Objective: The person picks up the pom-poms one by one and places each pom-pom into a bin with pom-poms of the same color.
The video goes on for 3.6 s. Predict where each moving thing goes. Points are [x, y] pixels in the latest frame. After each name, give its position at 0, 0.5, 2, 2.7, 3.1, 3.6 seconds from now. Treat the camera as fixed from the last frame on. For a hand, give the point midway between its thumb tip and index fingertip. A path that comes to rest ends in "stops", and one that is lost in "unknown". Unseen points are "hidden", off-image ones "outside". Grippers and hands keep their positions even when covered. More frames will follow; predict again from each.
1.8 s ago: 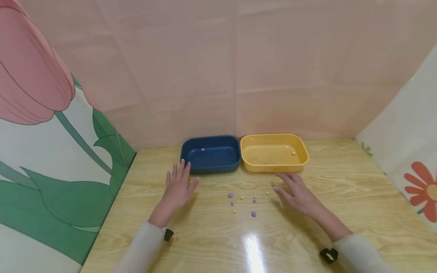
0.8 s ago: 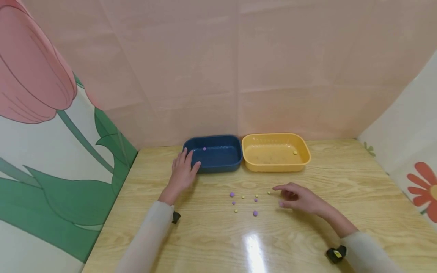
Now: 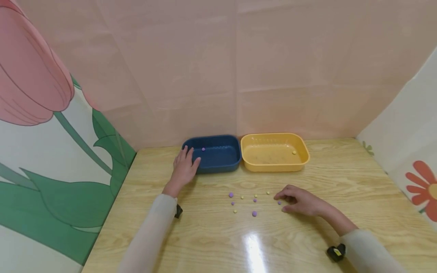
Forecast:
small purple pom-pom: [279, 203] [279, 204] [261, 179] [241, 161] [231, 156] [227, 149]
right hand: [287, 205] [288, 205] [270, 182] [248, 162] [238, 156] [233, 150]

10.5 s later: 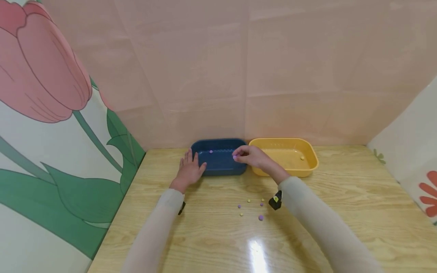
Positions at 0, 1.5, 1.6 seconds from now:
large purple pom-pom: [236, 158] [235, 148] [235, 147]
right hand: [242, 157] [241, 148] [241, 148]

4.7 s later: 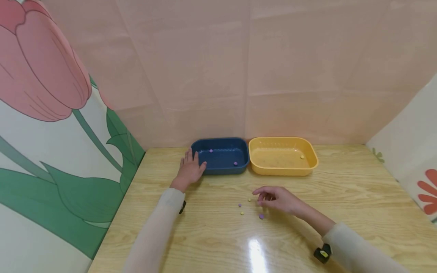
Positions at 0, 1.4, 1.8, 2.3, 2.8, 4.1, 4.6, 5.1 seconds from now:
large purple pom-pom: [262, 216] [262, 216] [262, 216] [262, 216] [261, 209] [251, 176] [245, 165] [240, 156]
right hand: [265, 199] [268, 215] [268, 216] [269, 217] [268, 210] [258, 177] [252, 165] [246, 156]

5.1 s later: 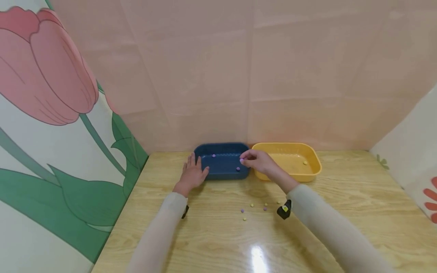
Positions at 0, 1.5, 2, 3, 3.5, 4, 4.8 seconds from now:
large purple pom-pom: [242, 161] [241, 149] [240, 157] stops
right hand: [248, 160] [248, 148] [252, 146] [257, 162] [262, 177] [271, 191] [272, 207]

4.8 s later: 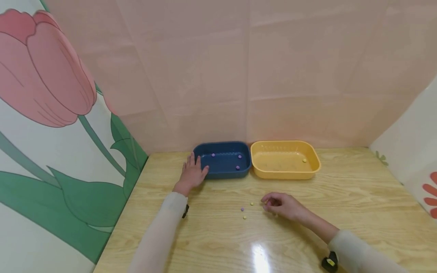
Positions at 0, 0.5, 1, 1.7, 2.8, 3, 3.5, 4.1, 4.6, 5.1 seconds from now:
small purple pom-pom: [265, 208] [265, 208] [265, 208] [264, 204] [247, 181] [243, 177] [236, 167] [230, 160] [229, 155] [229, 155]
right hand: [272, 205] [272, 208] [272, 209] [271, 205] [254, 182] [250, 177] [242, 167] [236, 159] [236, 155] [236, 154]

